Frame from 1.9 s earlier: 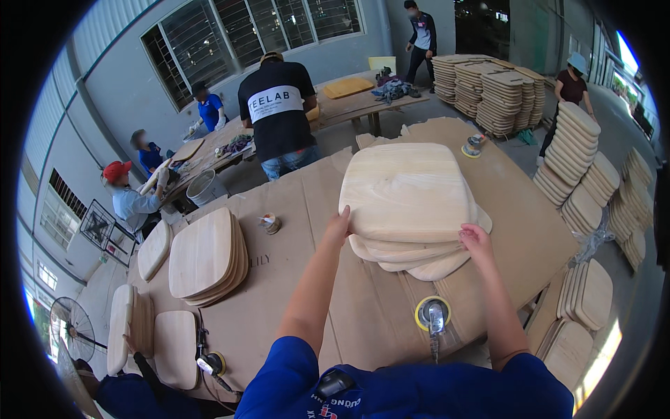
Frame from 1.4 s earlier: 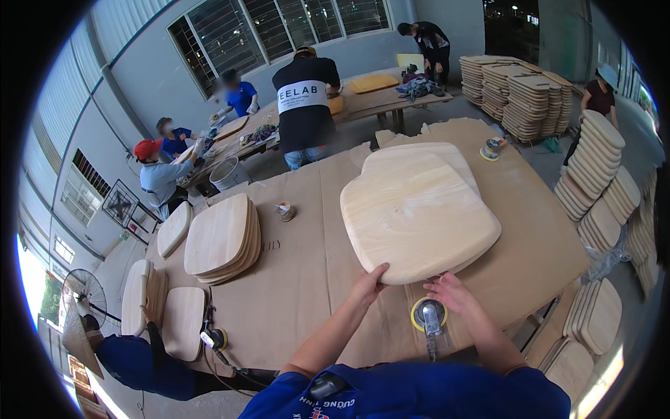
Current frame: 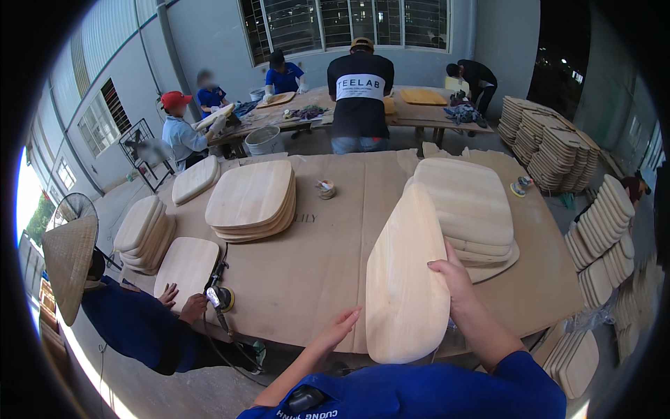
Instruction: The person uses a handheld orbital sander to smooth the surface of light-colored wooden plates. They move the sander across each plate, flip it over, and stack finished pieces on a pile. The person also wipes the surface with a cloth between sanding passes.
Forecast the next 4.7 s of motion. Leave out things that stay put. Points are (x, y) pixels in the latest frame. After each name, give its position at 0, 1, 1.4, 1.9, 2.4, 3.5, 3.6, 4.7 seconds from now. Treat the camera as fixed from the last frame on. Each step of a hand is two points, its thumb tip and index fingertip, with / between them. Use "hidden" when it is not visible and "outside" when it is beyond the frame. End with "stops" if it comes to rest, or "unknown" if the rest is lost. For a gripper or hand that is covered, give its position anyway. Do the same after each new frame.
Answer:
light wooden plate: (406, 274) (328, 321) (349, 310) stops
orbital sander with yellow pad: (451, 312) (451, 312) (451, 312) (448, 311) (449, 312) (350, 353) (353, 352) (383, 317)
left hand: (358, 313)/(361, 309) (271, 333)/(268, 325) (296, 321)/(289, 315) (400, 359)/(410, 340) (365, 353)/(375, 334) (315, 324)/(310, 308) (315, 325)/(310, 309) unknown
right hand: (428, 265)/(427, 236) (385, 313)/(396, 314) (412, 330)/(417, 327) (447, 317)/(463, 296) (450, 319)/(459, 296) (361, 360)/(341, 355) (365, 361)/(345, 355) (395, 326)/(378, 308)

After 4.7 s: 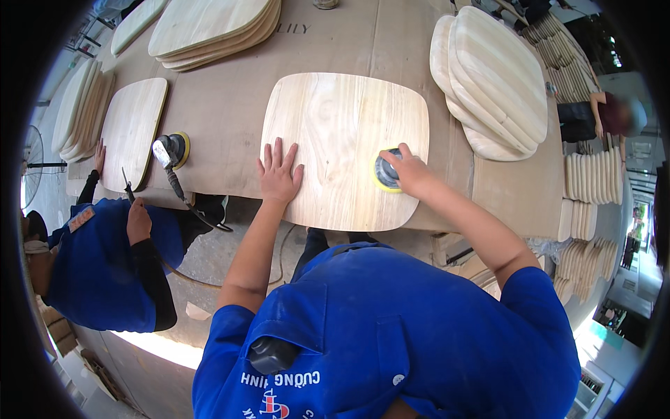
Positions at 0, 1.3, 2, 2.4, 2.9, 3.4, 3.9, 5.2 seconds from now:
orbital sander with yellow pad: (392, 170) (377, 88) (364, 81) (392, 100) (401, 97) (418, 125) (404, 205) (371, 196)
right hand: (402, 182)/(384, 155) (381, 91)/(380, 67) (365, 84)/(366, 59) (393, 105)/(395, 80) (403, 102)/(406, 76) (421, 134)/(420, 107) (413, 222)/(399, 201) (384, 204)/(363, 190)

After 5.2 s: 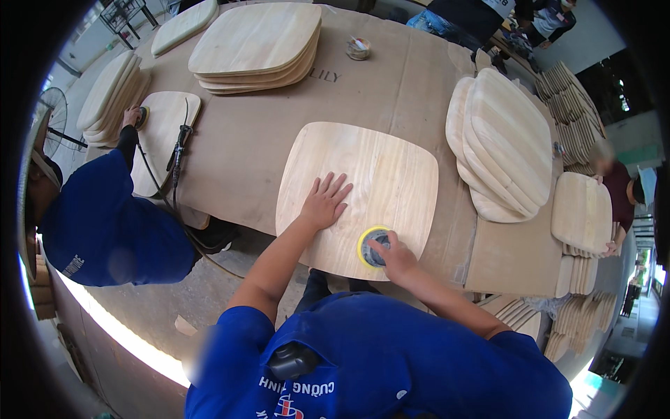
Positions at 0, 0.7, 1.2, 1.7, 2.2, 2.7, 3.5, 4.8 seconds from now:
orbital sander with yellow pad: (377, 247) (357, 180) (337, 151) (341, 149) (343, 158) (340, 157) (336, 158) (313, 145)
left hand: (344, 205)/(349, 185) (305, 232)/(292, 209) unknown
right hand: (388, 256)/(370, 241) (362, 187)/(351, 164) (340, 157)/(333, 133) (347, 156)/(338, 134) (348, 164)/(337, 144) (347, 163)/(336, 142) (338, 167)/(333, 142) (317, 151)/(309, 127)

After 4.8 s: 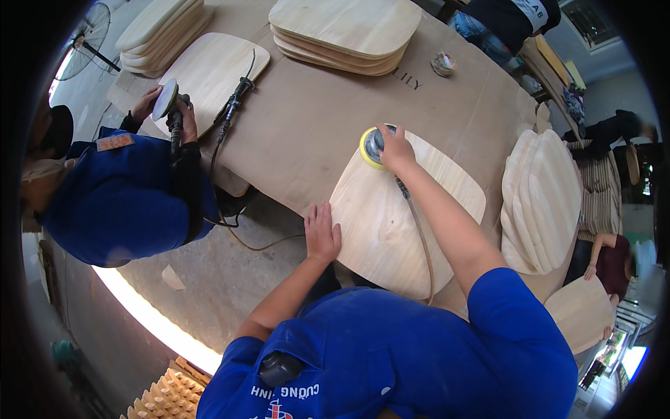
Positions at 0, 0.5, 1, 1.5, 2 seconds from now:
orbital sander with yellow pad: (379, 146) (369, 146) (333, 231) (359, 183) (333, 247)
left hand: (337, 227)/(326, 204) (340, 225)/(328, 203) (281, 202)/(280, 192) (288, 209)/(289, 200) (290, 210)/(291, 209)
right hand: (382, 153)/(381, 127) (372, 153)/(368, 126) (341, 244)/(320, 227) (364, 190)/(352, 165) (341, 259)/(320, 246)

